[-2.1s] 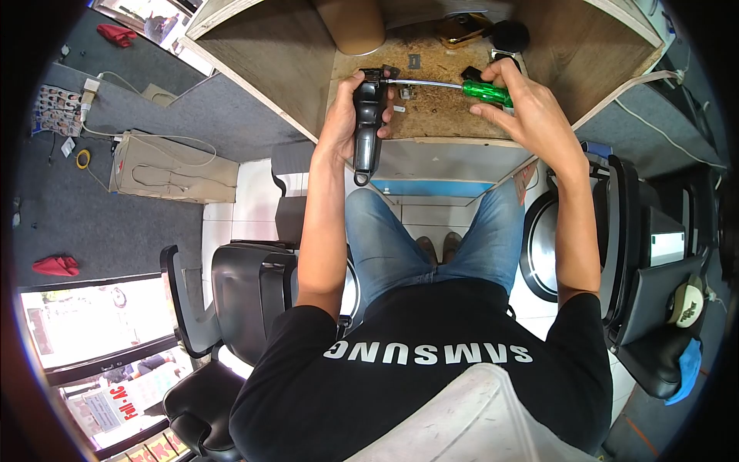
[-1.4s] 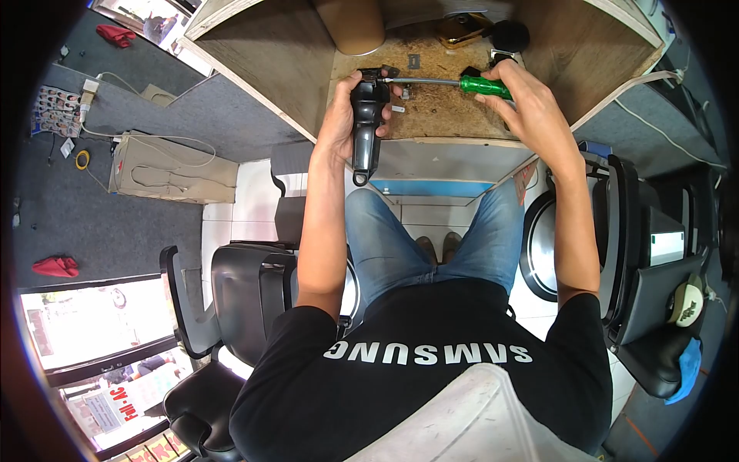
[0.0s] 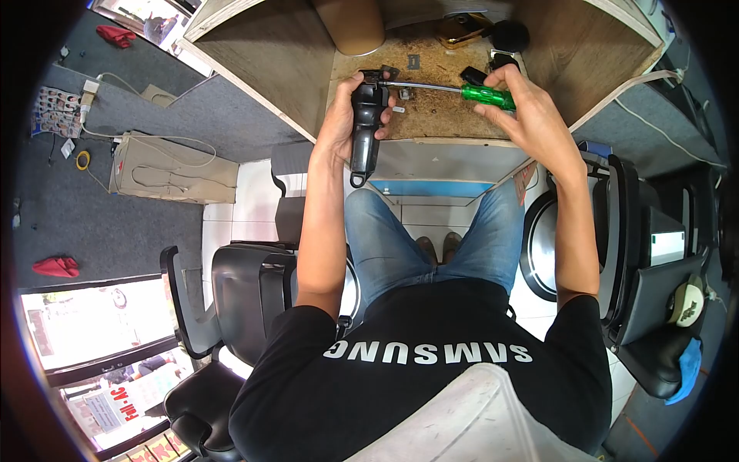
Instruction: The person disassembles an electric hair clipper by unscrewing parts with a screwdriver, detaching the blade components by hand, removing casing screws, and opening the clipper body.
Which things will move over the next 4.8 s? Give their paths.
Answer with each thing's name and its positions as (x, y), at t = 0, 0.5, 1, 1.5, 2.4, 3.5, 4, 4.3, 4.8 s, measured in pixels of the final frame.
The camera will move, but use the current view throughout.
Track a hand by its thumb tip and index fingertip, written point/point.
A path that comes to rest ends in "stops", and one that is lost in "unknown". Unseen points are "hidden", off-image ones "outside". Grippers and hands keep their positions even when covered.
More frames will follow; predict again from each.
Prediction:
left hand: (357, 73)/(388, 76) (358, 73)/(389, 76) (359, 73)/(388, 78) (362, 74)/(385, 76) (383, 92)/(384, 76) (380, 89)/(387, 77) (384, 92)/(391, 80) (387, 93)/(389, 79) (390, 93)/(390, 80)
right hand: (481, 97)/(490, 90) (480, 103)/(495, 88) (482, 105)/(496, 92) (482, 101)/(493, 83) (479, 107)/(498, 93) (469, 113)/(484, 101) (466, 116)/(479, 107) stops

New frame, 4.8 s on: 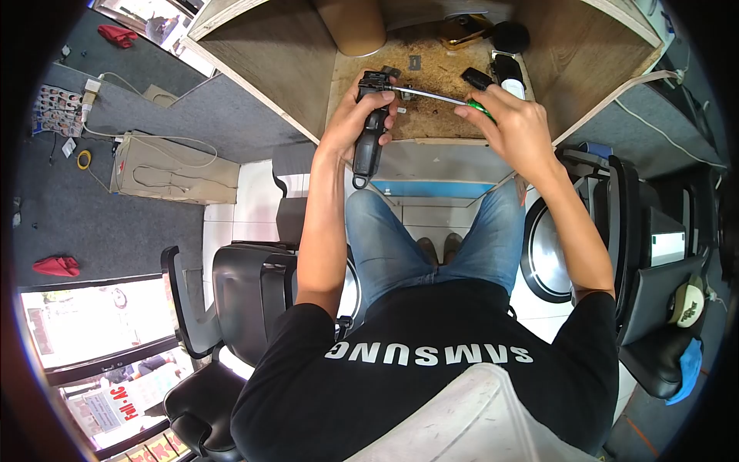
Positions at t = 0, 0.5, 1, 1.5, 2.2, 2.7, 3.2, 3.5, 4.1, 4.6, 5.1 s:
black and maroon hair clipper: (369, 128) (371, 128) (370, 129) (369, 130) (370, 131) (382, 134) (399, 166) (398, 176) (386, 178) stops
green-handled screwdriver: (469, 104) (471, 107) (466, 113) (469, 121) (466, 117) (459, 132) (445, 137) (446, 141) (463, 144) (484, 148) (486, 147)
left hand: (392, 94)/(392, 81) (397, 96)/(395, 83) (393, 95)/(395, 83) (397, 101)/(398, 88) (396, 101)/(396, 86) (372, 83)/(393, 85) (369, 105)/(414, 113) (375, 109)/(418, 122) (377, 127)/(394, 127) (380, 129)/(395, 122) (385, 131)/(398, 122)
right hand: (462, 115)/(477, 105) (461, 115)/(480, 104) (463, 126)/(473, 110) (462, 126)/(464, 119) (458, 122)/(466, 113) (433, 134)/(442, 133) (420, 145)/(425, 140) (424, 145)/(437, 134) (458, 148)/(460, 136) (489, 153)/(487, 144) (493, 154)/(493, 146)

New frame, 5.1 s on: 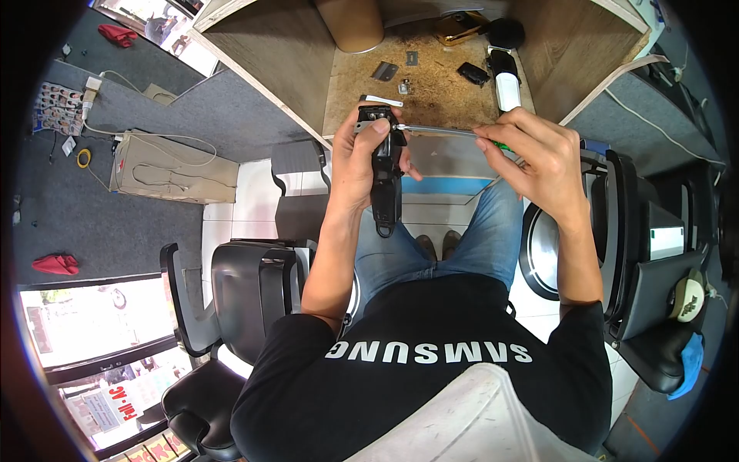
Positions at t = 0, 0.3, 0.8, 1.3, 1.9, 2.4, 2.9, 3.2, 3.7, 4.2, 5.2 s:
black and maroon hair clipper: (386, 169) (386, 169) (385, 167) (377, 167) (376, 169) (380, 170) (378, 171) (380, 169) (395, 169) (413, 178) (401, 179)
green-handled screwdriver: (482, 135) (482, 137) (480, 135) (485, 146) (482, 154) (487, 162) (486, 161) (487, 142) (488, 133) (470, 140) (442, 143)
left hand: (382, 120)/(395, 113) (384, 121)/(396, 113) (387, 121)/(396, 114) (389, 125)/(395, 120) (389, 127)/(393, 123) (400, 130)/(398, 123) (395, 130)/(397, 124) (394, 127)/(397, 122) (367, 116)/(408, 114) (393, 121)/(424, 124) (387, 132)/(408, 131)
right hand: (488, 142)/(488, 133) (486, 142)/(486, 135) (488, 139)/(488, 131) (483, 157)/(495, 143) (483, 159)/(492, 146) (483, 178)/(489, 163) (488, 188)/(497, 177) (491, 152)/(508, 140) (461, 151)/(466, 142) (436, 146)/(436, 144) (420, 154)/(428, 150)

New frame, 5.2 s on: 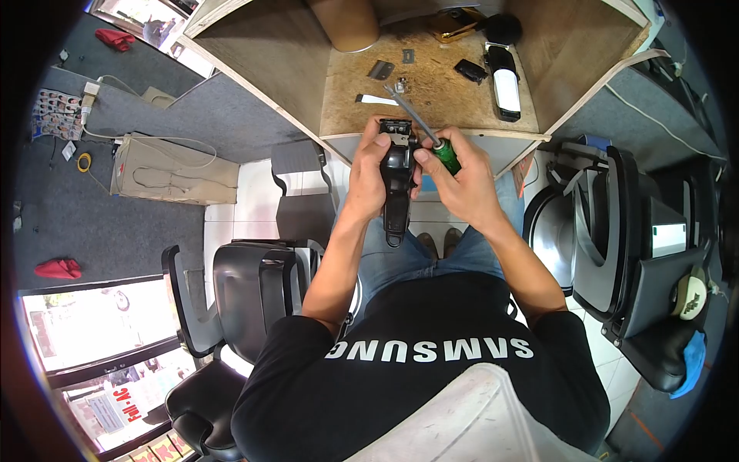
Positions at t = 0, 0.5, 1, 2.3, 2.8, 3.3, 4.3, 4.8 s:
black and maroon hair clipper: (397, 179) (345, 113) (351, 114) stops
green-handled screwdriver: (438, 142) (442, 75) (418, 58) (414, 45) stops
left hand: (381, 132)/(404, 130) (317, 71)/(348, 64) (328, 69)/(358, 74) (335, 70)/(363, 78) (336, 71)/(365, 73) stops
right hand: (416, 154)/(424, 149) (453, 89)/(459, 69) (444, 88)/(439, 68) (412, 90)/(413, 78) (412, 92)/(417, 82) (427, 86)/(416, 78) (510, 100)/(499, 100) (491, 72)/(494, 62)

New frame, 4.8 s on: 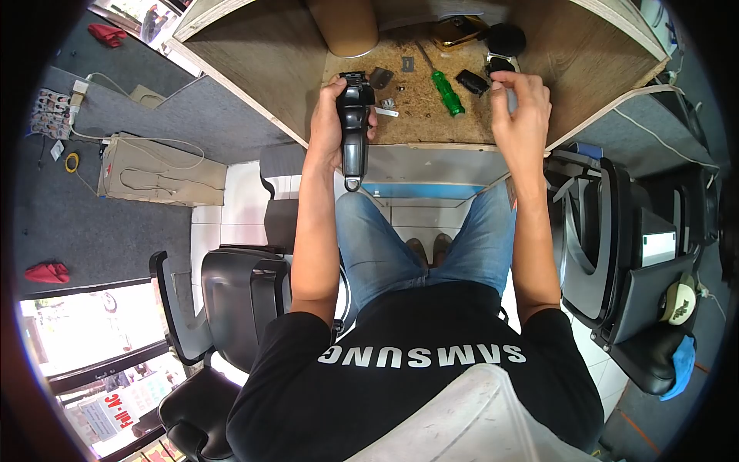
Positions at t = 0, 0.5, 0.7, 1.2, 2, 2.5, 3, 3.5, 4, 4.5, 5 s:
black and maroon hair clipper: (353, 128) (353, 129) (353, 129) (344, 126) (354, 135) (383, 135) (360, 117) (369, 115) (374, 116) (383, 115) (384, 115)
green-handled screwdriver: (436, 73) (436, 73) (436, 73) (436, 73) (436, 73) (436, 73) (438, 77) (474, 136) (472, 132) (487, 133) (487, 131)
left hand: (341, 80)/(366, 82) (333, 80)/(368, 81) (337, 79)/(370, 83) (310, 73)/(355, 78) (316, 108)/(363, 99) (345, 107)/(390, 103) (360, 79)/(375, 90) (380, 94)/(383, 88) (398, 100)/(391, 87) (419, 108)/(389, 82) (422, 104)/(386, 76)
right hand: (497, 88)/(499, 78) (478, 94)/(486, 77) (477, 94)/(486, 76) (463, 91)/(470, 78) (419, 131)/(436, 112) (383, 125)/(400, 103) (438, 93)/(450, 87) (473, 144)/(472, 124) (470, 140)/(468, 122) (482, 139)/(479, 109) (485, 137)/(491, 97)

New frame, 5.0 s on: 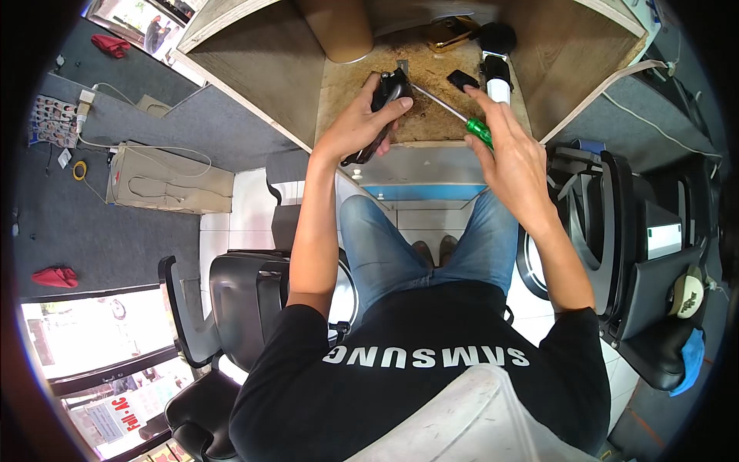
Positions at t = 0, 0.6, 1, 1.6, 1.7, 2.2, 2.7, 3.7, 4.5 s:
black and maroon hair clipper: (379, 117) (377, 117) (375, 117) (374, 116) (376, 115) (377, 115) (376, 115) (376, 116) (366, 108)
green-handled screwdriver: (470, 122) (471, 122) (468, 119) (478, 98) (460, 84) (418, 67) (419, 68) (415, 65) (402, 93)
right hand: (475, 132)/(478, 92) (474, 130)/(474, 83) (469, 127)/(470, 82) (462, 109)/(481, 108) (444, 97)/(464, 103) (408, 78)/(420, 86) (411, 81)/(419, 87) (411, 79)/(419, 79) (375, 112)/(404, 116)

